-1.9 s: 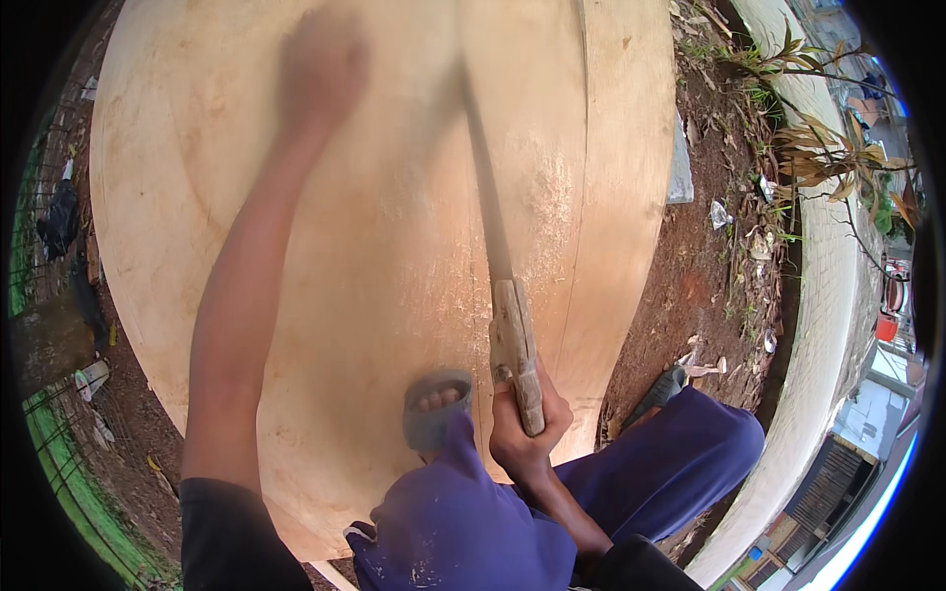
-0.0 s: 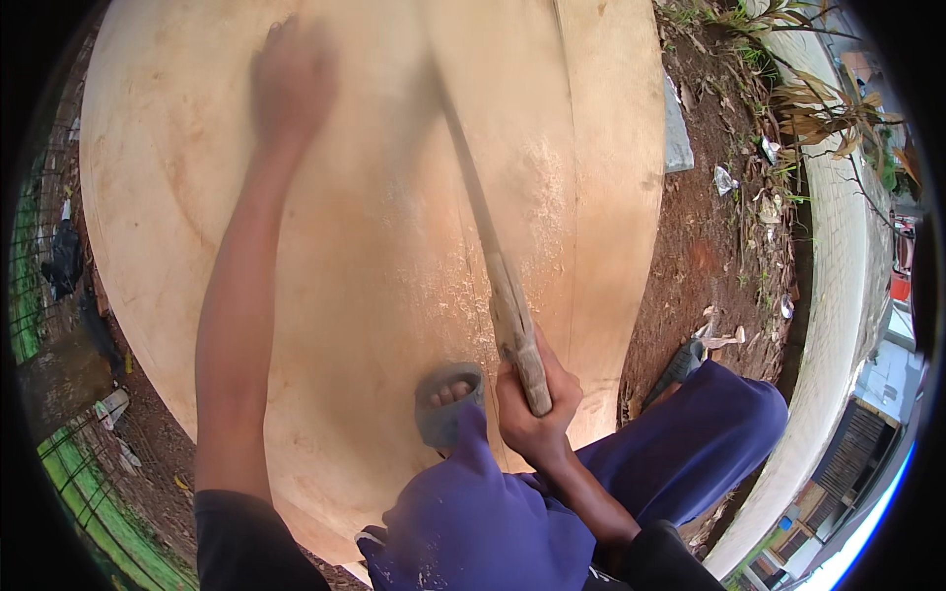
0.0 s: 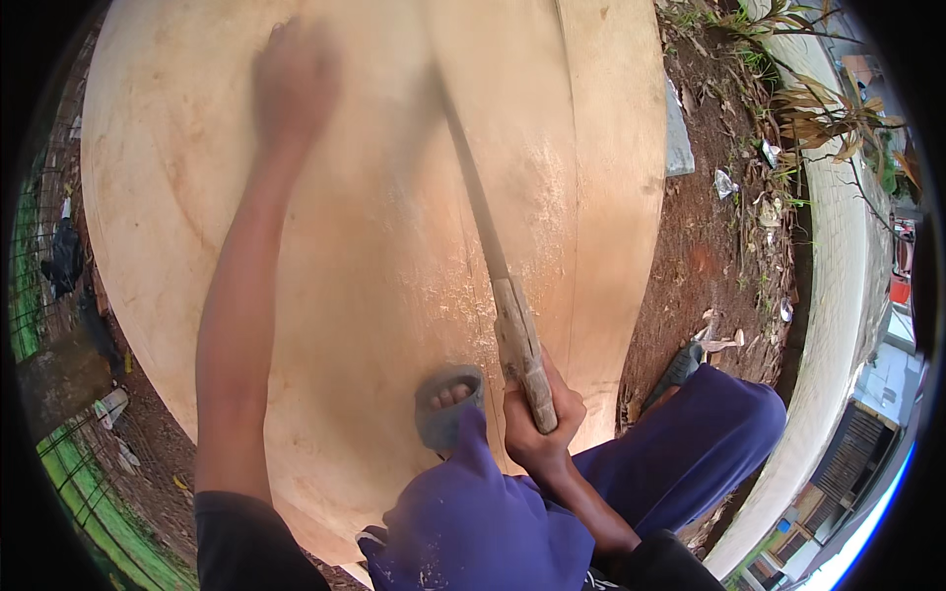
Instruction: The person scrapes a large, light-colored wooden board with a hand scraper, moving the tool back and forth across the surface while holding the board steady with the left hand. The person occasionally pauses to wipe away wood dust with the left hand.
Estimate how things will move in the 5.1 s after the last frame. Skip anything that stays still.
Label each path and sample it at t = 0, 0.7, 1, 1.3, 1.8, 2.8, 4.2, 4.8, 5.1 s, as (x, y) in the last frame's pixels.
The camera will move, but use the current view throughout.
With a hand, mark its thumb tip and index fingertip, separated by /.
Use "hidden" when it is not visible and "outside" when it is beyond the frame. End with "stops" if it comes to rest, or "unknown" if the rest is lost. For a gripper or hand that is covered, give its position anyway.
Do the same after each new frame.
hand saw with wooden handle: (497, 269) (484, 116) (506, 264) (475, 111) (474, 124) (474, 117) (472, 193) (498, 185) (505, 266)
right hand: (506, 338)/(520, 280) (487, 204)/(492, 154) (512, 350)/(528, 290) (477, 181)/(486, 133) (489, 222)/(494, 176) (487, 201)/(487, 165) (453, 304)/(481, 252) (479, 288)/(505, 233) (492, 279)/(498, 239)

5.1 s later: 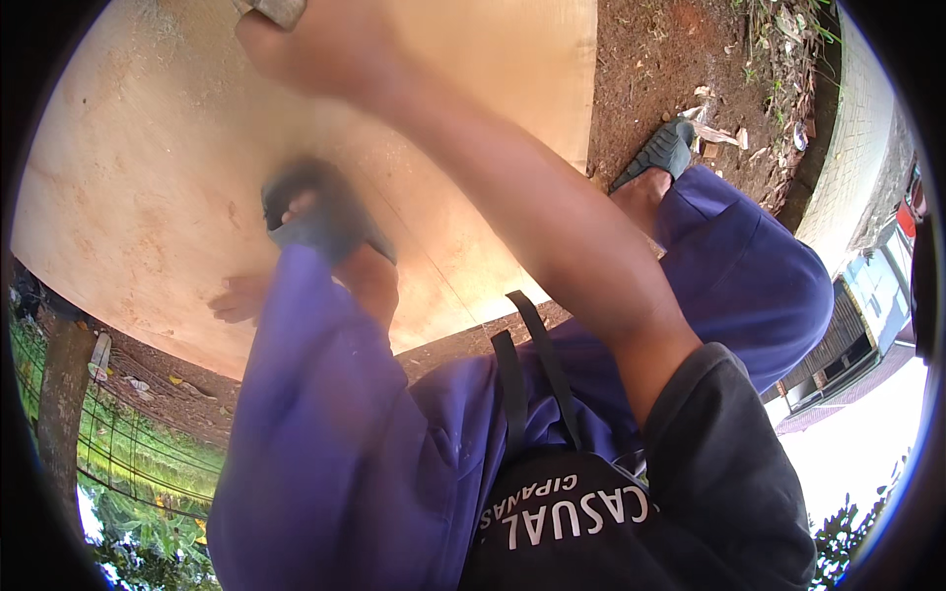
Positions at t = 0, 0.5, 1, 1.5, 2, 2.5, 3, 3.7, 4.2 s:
hand saw with wooden handle: (266, 7) outside hidden (244, 80) (273, 100) (274, 103) (271, 97) hidden hidden
left hand: (220, 281)/(208, 308) (225, 273)/(212, 303) (237, 172)/(149, 181) (244, 179)/(147, 119) (236, 180)/(143, 125) (237, 184)/(142, 128) unknown
right hand: (245, 32)/outside (263, 1)/outside (196, 22)/outside (294, 184)/(288, 99) (318, 208)/(300, 128) (302, 197)/(292, 112) (304, 189)/(293, 103) outside outside

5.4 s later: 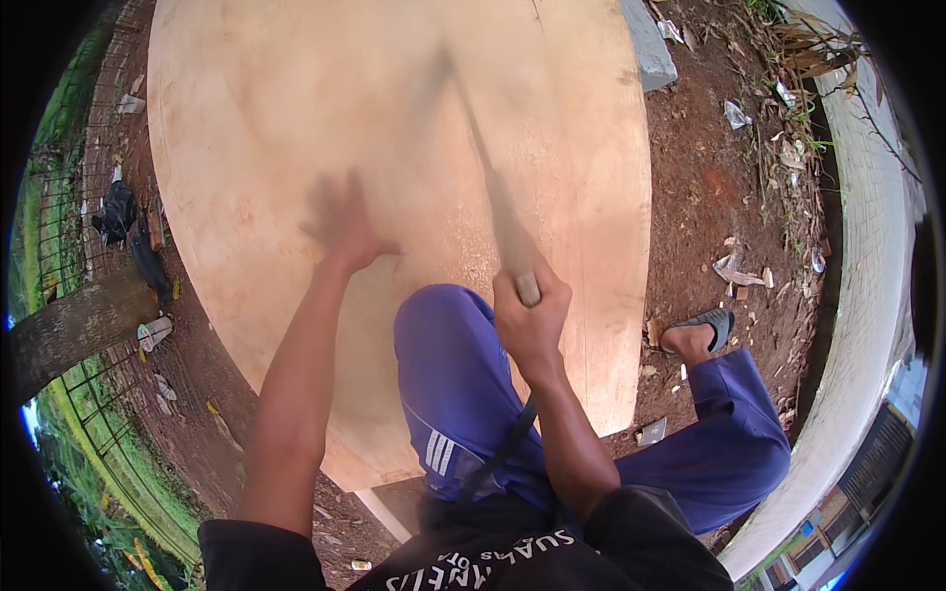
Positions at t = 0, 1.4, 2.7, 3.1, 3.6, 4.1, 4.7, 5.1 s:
hand saw with wooden handle: (497, 192) (484, 127) (500, 132) (522, 253) (515, 242) (514, 252) (494, 176) (512, 269)
right hand: (499, 252)/(507, 215) (491, 196)/(503, 160) (505, 201)/(512, 172) (520, 304)/(534, 259) (514, 299)/(524, 255) (514, 311)/(528, 269) (506, 250)/(517, 215) (515, 330)/(531, 287)

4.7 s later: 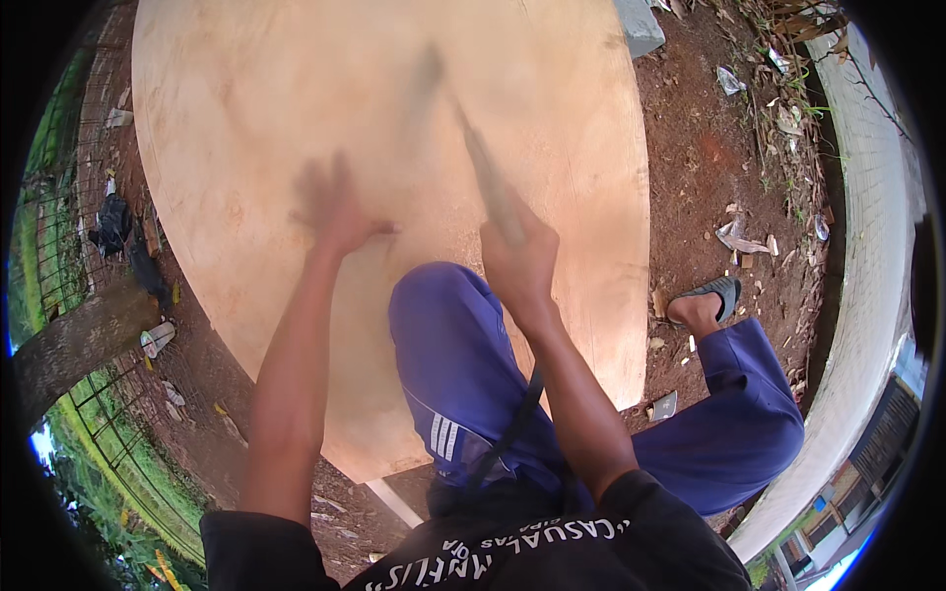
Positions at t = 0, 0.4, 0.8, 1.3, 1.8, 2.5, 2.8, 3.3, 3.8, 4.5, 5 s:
hand saw with wooden handle: (473, 145) (500, 237) (490, 193) (491, 202) (492, 184) (516, 225) (482, 152) (477, 150) (465, 138) (513, 255) (513, 256)
right hand: (492, 219)/(500, 183) (507, 302)/(520, 255) (499, 263)/(509, 218) (509, 272)/(509, 227) (516, 264)/(516, 225) (535, 289)/(530, 255) (506, 226)/(502, 212) (500, 222)/(496, 192) (487, 201)/(489, 168) (519, 312)/(525, 268) (519, 314)/(528, 274)

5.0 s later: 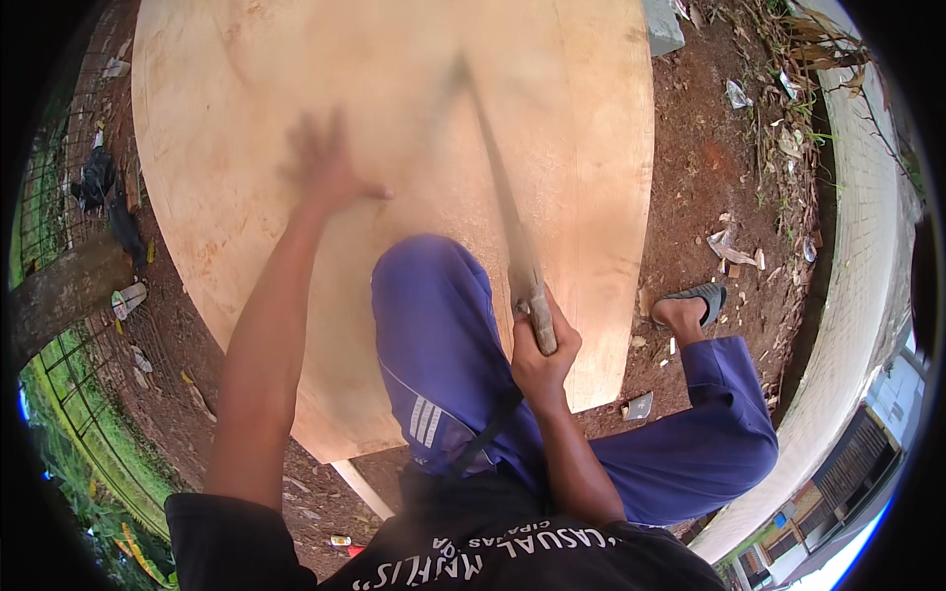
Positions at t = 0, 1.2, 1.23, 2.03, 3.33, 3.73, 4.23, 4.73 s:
hand saw with wooden handle: (516, 233) (503, 105) (498, 110) (529, 241) (505, 167) (503, 130) (509, 145) (516, 142)
right hand: (516, 295)/(529, 254) (505, 182)/(511, 145) (503, 170)/(509, 134) (530, 318)/(541, 276) (511, 241)/(521, 203) (504, 180)/(513, 146) (510, 194)/(519, 159) (521, 200)/(525, 167)

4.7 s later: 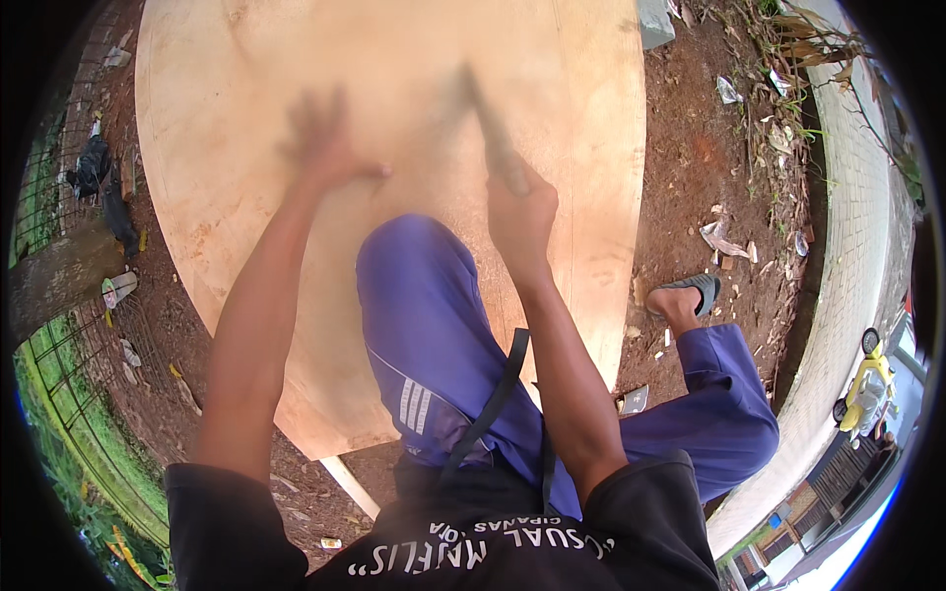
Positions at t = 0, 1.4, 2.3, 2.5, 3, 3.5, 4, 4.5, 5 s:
hand saw with wooden handle: (491, 127) (575, 183) (578, 31) (555, 59) (539, 24) (532, 16) (537, 19) (531, 20) (541, 23)
right hand: (498, 183)/(501, 152) (577, 275)/(599, 235) (587, 95)/(587, 73) (561, 139)/(565, 107) (548, 92)/(549, 74) (535, 69)/(533, 62) (542, 67)/(540, 60) (534, 69)/(532, 68) (544, 71)/(542, 68)

